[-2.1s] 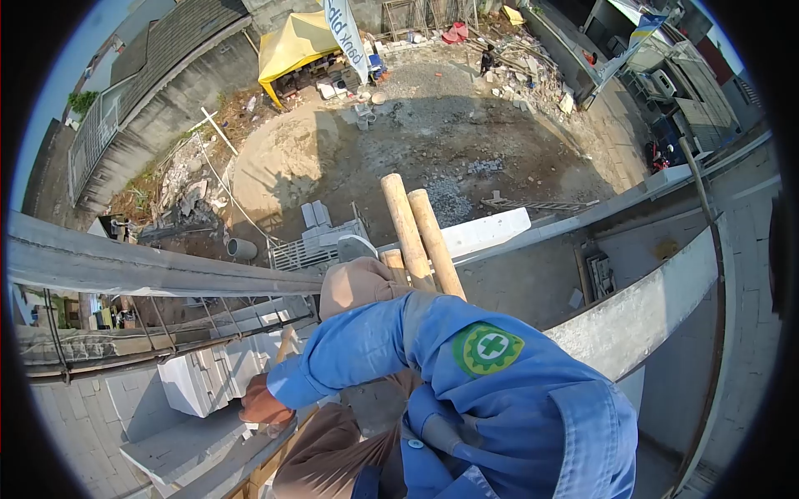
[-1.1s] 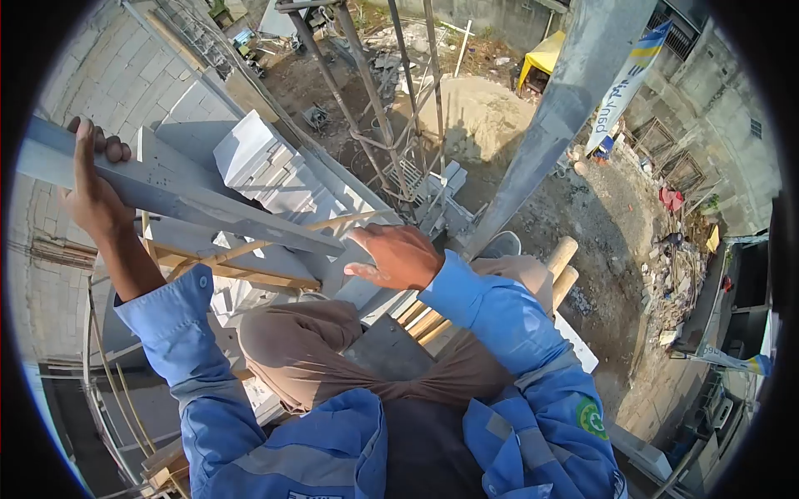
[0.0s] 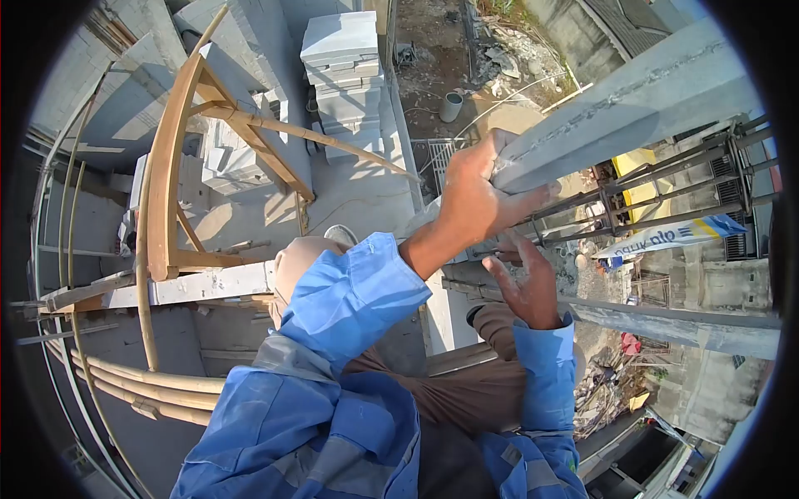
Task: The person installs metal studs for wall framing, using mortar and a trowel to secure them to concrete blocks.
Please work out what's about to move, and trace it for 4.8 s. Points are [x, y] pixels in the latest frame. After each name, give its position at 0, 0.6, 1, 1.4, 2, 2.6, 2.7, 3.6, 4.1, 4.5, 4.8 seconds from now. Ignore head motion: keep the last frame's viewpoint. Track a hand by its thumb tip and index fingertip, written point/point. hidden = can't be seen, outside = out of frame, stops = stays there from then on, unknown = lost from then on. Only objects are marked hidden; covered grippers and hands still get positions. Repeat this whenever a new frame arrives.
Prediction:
long gray metal stud: [549, 150] [541, 237] [532, 227] [533, 237] [516, 219] [487, 206] [482, 204] [473, 202] [484, 202] [480, 205] [480, 209]
left hand: [549, 192]/[522, 153] [545, 242]/[536, 210] [537, 240]/[529, 206] [538, 254]/[525, 216] [527, 239]/[513, 200] [507, 231]/[483, 187] [503, 227]/[477, 186] [500, 226]/[469, 185] [508, 227]/[480, 186] [502, 229]/[474, 193] [498, 235]/[472, 199]
right hand: [487, 263]/[506, 233] [542, 246]/[558, 229] [563, 281]/[585, 267] [580, 273]/[602, 263] [586, 276]/[609, 267] [598, 279]/[620, 268] [598, 278]/[620, 268] [597, 275]/[621, 260] [593, 270]/[607, 265] [593, 253]/[609, 249] [594, 255]/[610, 251]

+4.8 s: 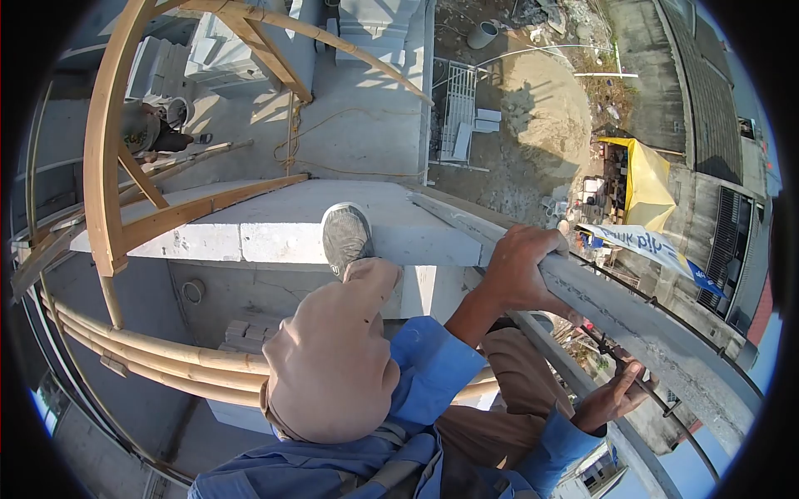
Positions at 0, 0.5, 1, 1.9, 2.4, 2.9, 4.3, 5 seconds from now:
long gray metal stud: [562, 277] [556, 265] [546, 268] [534, 265] [536, 266] [538, 267] [534, 268] [531, 271]
left hand: [569, 321]/[558, 258] [563, 303]/[554, 250] [551, 306]/[542, 250] [542, 307]/[533, 245] [542, 301]/[534, 248] [534, 267]/[530, 245] [526, 272]/[522, 246] [523, 272]/[519, 247]
right hand: [634, 369]/[645, 365] [632, 367]/[644, 362] [633, 372]/[641, 368] [602, 414]/[599, 424] [633, 383]/[656, 389] [632, 388]/[647, 383] [631, 381]/[640, 374] [625, 385]/[632, 380]

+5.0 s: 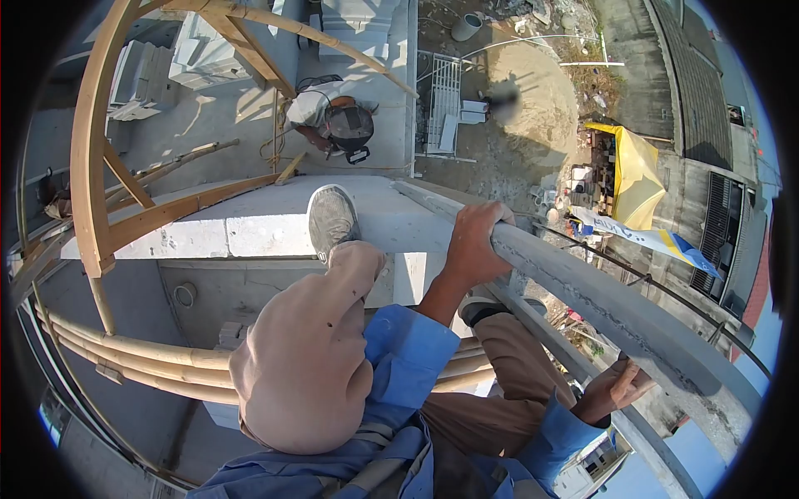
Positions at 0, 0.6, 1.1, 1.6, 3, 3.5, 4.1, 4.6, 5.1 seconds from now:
long gray metal stud: [522, 251] [523, 248] [537, 237] [523, 240] [527, 253] [523, 250] [537, 234] [528, 237] [529, 247]
left hand: [513, 253]/[508, 227] [513, 250]/[507, 225] [514, 243]/[505, 218] [511, 245]/[505, 220] [509, 245]/[499, 220] [512, 242]/[498, 217] [525, 231]/[507, 207] [530, 237]/[507, 211] [525, 244]/[506, 216]
right hand: [625, 364]/[631, 360] [623, 352]/[653, 354] [633, 351]/[661, 338] [637, 407]/[659, 396] [614, 318]/[653, 255] [594, 309]/[639, 249] [583, 286]/[616, 248] [577, 278]/[596, 238] [582, 287]/[621, 236]

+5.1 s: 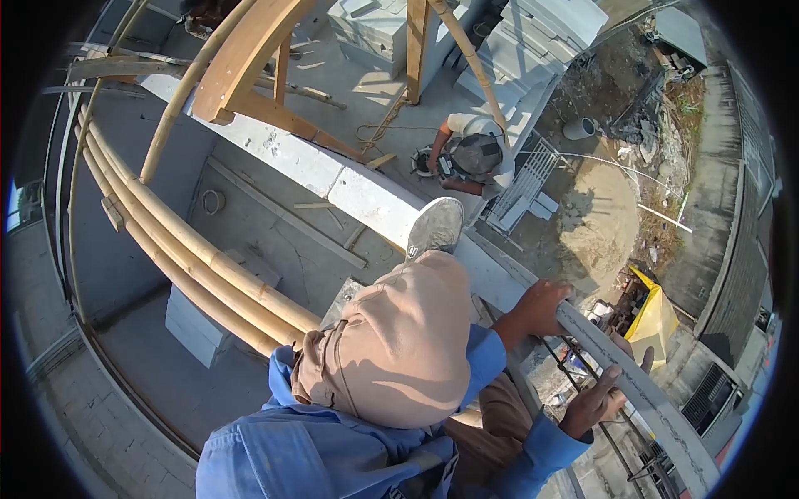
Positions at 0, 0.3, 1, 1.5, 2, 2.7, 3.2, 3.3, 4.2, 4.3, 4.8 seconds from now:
left hand: [570, 330]/[568, 303] [579, 340]/[581, 315] [575, 337]/[577, 314] [572, 336]/[574, 314] [573, 336]/[575, 313] [572, 333]/[574, 312] [581, 336]/[576, 307] [583, 336]/[578, 306] [585, 335]/[577, 312] [585, 336]/[578, 310] [572, 338]/[578, 311]
right hand: [619, 364]/[646, 348] [626, 370]/[653, 357] [616, 364]/[641, 350] [611, 363]/[635, 347] [610, 363]/[634, 347] [596, 361]/[624, 346] [590, 377]/[616, 362] [587, 377]/[612, 361] [538, 376]/[562, 354] [543, 375]/[568, 353] [537, 377]/[563, 355]

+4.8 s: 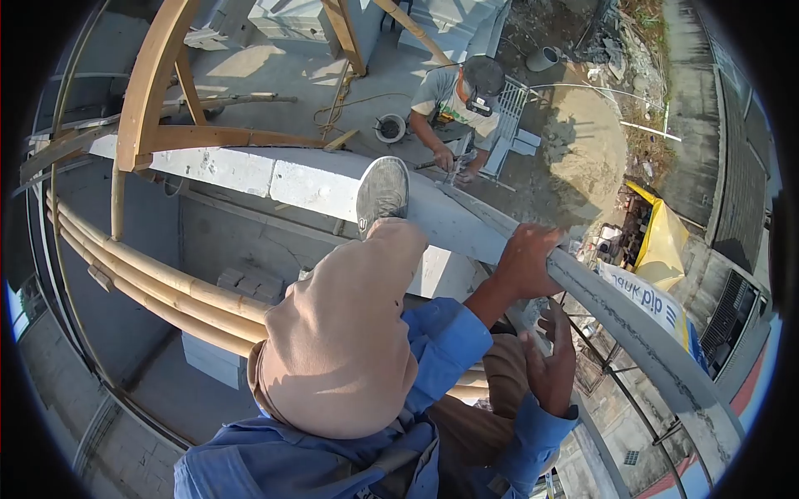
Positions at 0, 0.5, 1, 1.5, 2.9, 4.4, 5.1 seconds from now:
right hand: [525, 335]/[554, 303] [518, 337]/[545, 304] [514, 337]/[541, 303] [512, 338]/[538, 303] [507, 337]/[533, 304] stops

